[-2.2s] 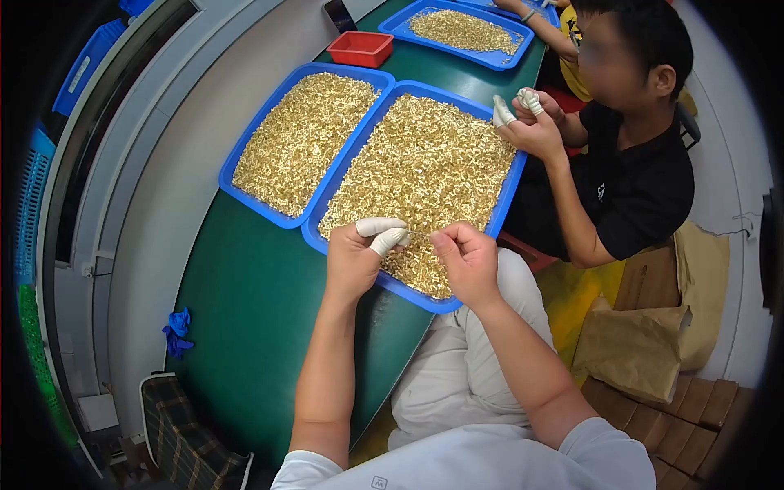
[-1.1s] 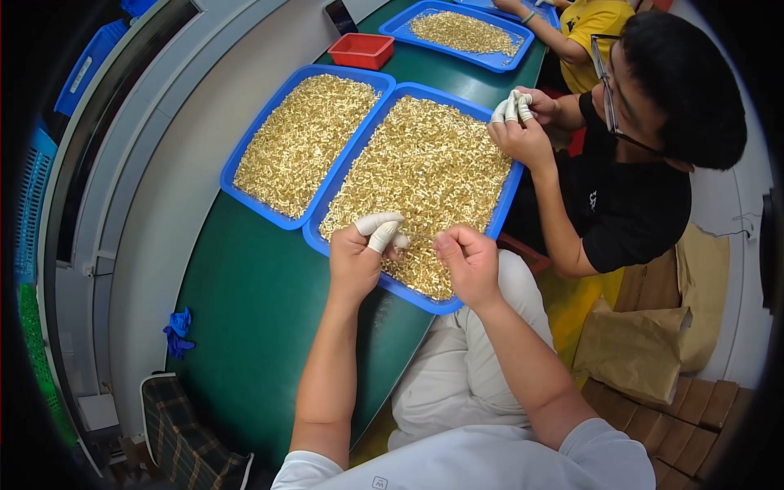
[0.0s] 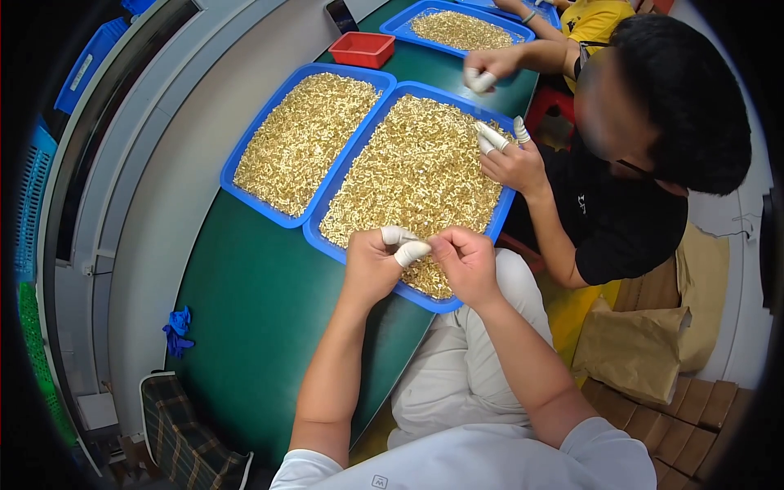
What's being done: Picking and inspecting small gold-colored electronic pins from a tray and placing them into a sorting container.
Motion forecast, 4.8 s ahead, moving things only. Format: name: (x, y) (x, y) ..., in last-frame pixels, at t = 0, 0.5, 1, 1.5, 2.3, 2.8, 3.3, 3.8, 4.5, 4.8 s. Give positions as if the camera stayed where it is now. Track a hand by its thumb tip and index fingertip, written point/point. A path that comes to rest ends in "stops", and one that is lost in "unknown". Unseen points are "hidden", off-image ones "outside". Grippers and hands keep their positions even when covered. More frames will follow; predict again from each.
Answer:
small gold pin: (424, 240) (426, 237) (424, 236) (422, 240) (419, 242) (422, 242) (310, 110) hidden hidden hidden
left hand: (418, 242)/(418, 239) (416, 242)/(414, 233) (408, 239)/(406, 227) (405, 242)/(406, 230) (401, 243)/(403, 232) (413, 250)/(412, 233) (410, 231)/(409, 221) (414, 226)/(411, 216) (418, 239)/(418, 232) (412, 250)/(403, 222)
right hand: (430, 239)/(432, 249) (442, 233)/(439, 247) (442, 234)/(440, 248) (436, 237)/(440, 251) (435, 238)/(441, 252) (431, 242)/(435, 255) (320, 101)/(342, 113) (345, 140)/(365, 159) (450, 218)/(448, 239) (450, 219)/(448, 239)

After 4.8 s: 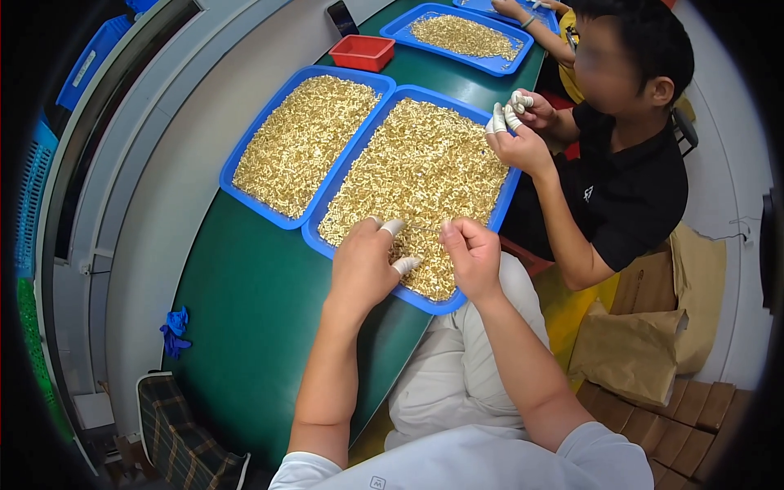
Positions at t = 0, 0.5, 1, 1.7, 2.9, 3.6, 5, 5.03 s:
small gold pin: hidden (411, 235) (407, 227) (417, 239) (420, 239) (422, 240) (439, 240) (439, 240)
left hand: (407, 253)/(398, 225) (406, 239)/(405, 230) (398, 231)/(400, 218) (401, 238)/(402, 228) (404, 236)/(406, 227) (403, 240)/(403, 230) (417, 246)/(408, 222) (420, 251)/(415, 226)
right hand: (446, 223)/(443, 242) (444, 225)/(443, 244) (441, 225)/(442, 244) (434, 230)/(440, 246) (433, 233)/(437, 244) (436, 233)/(439, 245) (448, 227)/(443, 242) (448, 226)/(443, 242)

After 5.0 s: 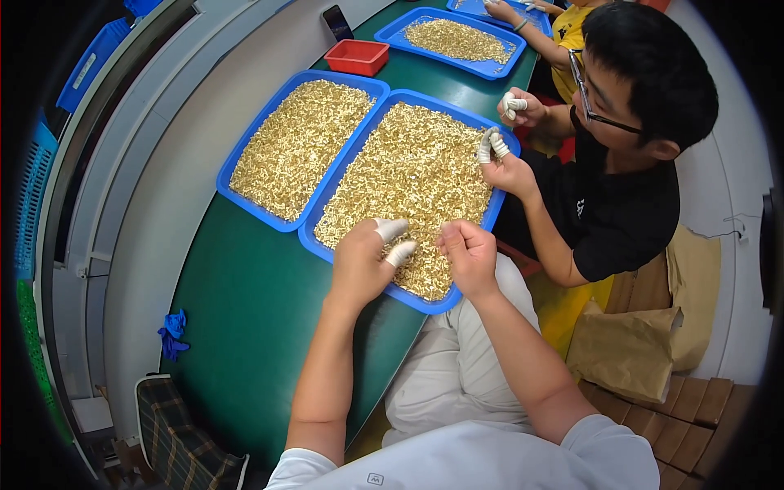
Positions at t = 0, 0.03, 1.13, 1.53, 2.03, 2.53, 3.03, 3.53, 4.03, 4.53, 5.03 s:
left hand: (411, 246)/(402, 223) (414, 251)/(409, 227) (403, 243)/(401, 234) (403, 241)/(400, 231) (402, 241)/(403, 229) (406, 244)/(406, 235) (407, 241)/(405, 232) (405, 240)/(403, 234) (409, 246)/(407, 241) stops
right hand: (441, 227)/(436, 243) (441, 227)/(436, 242) (432, 232)/(435, 247) (431, 231)/(436, 246) (432, 228)/(435, 246) (436, 229)/(435, 245) (441, 227)/(437, 243) (435, 232)/(435, 241) (431, 234)/(431, 246) stops

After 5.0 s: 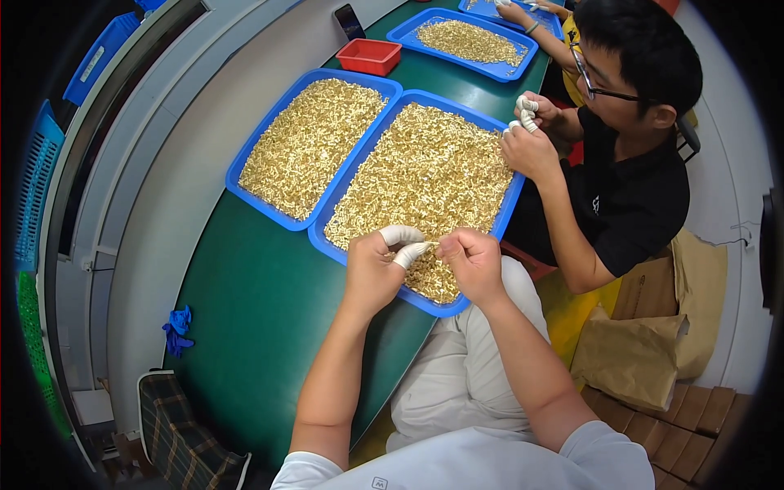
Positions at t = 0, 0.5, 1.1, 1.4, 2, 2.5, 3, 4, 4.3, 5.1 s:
small gold pin: (432, 243) (432, 244) (436, 246) (431, 226) (317, 132) hidden hidden hidden hidden hidden
left hand: (422, 245)/(420, 240) (418, 244)/(418, 238) (424, 242)/(418, 230) (400, 220)/(404, 213) (415, 228)/(413, 221) (427, 248)/(422, 222) (418, 236)/(417, 228) (408, 243)/(410, 231) (406, 239)/(407, 228) (401, 233)/(402, 225)
right hand: (439, 238)/(441, 249) (443, 239)/(441, 249) (448, 236)/(445, 249) (452, 215)/(444, 232) (327, 128)/(348, 139) (454, 204)/(449, 214) (448, 216)/(444, 225) (435, 234)/(437, 240) (433, 237)/(433, 239) (427, 241)/(430, 239)

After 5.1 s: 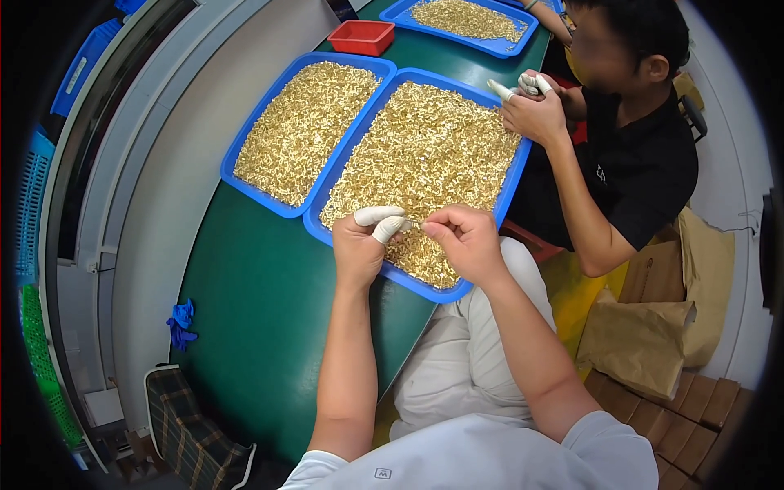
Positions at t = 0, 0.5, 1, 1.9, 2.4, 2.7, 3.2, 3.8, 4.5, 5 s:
small gold pin: (414, 222) (413, 229) (416, 226) (416, 224) (416, 226) (417, 225) (424, 224) (429, 227) (433, 218) (432, 218)
left hand: (399, 216)/(400, 208) (400, 226)/(400, 225) (402, 220)/(404, 218) (400, 218)/(402, 218) (401, 219)/(398, 235) (404, 218)/(398, 242) (413, 227)/(405, 241) (422, 230)/(414, 244) (418, 231)/(416, 223) (418, 224)/(414, 212)
right hand: (426, 224)/(430, 223) (425, 228)/(429, 229) (429, 226)/(432, 228) (433, 224)/(434, 227) (433, 225)/(436, 228) (433, 223)/(436, 226) (436, 220)/(439, 228) (433, 224)/(437, 231) (446, 208)/(443, 216) (447, 212)/(445, 220)

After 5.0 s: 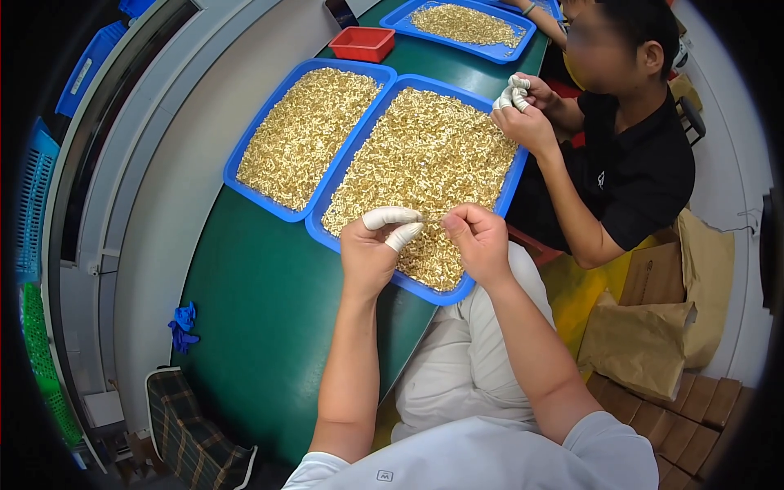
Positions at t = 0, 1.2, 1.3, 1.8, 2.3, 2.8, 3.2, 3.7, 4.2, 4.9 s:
left hand: (417, 226)/(413, 214) (417, 226)/(414, 215) (418, 228)/(415, 216) (417, 223)/(406, 199) (421, 221)/(414, 201) (419, 218)/(410, 203) (417, 215)/(408, 204) (418, 219)/(416, 208) (424, 219)/(422, 210) (414, 222)/(412, 214)

